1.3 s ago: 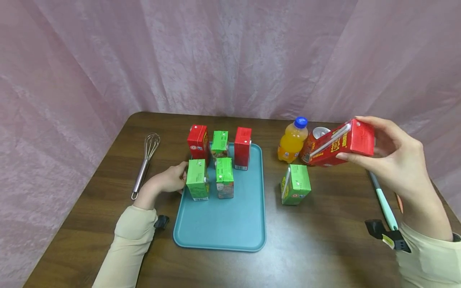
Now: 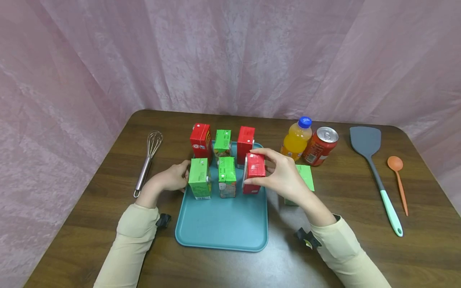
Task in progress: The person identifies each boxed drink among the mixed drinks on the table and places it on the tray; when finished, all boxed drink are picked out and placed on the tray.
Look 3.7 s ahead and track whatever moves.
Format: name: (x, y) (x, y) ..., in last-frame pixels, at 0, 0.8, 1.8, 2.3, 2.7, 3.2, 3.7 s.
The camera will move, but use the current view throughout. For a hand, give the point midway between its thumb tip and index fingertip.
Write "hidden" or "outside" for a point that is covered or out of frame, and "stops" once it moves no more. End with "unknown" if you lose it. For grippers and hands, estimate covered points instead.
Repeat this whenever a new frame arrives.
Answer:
green drink carton: (300, 183) (300, 183) (300, 183) (299, 185) (298, 187) (290, 189) (243, 203)
right hand: (247, 166) (250, 168) (289, 177) (291, 179) (292, 183) (284, 188) (238, 201)

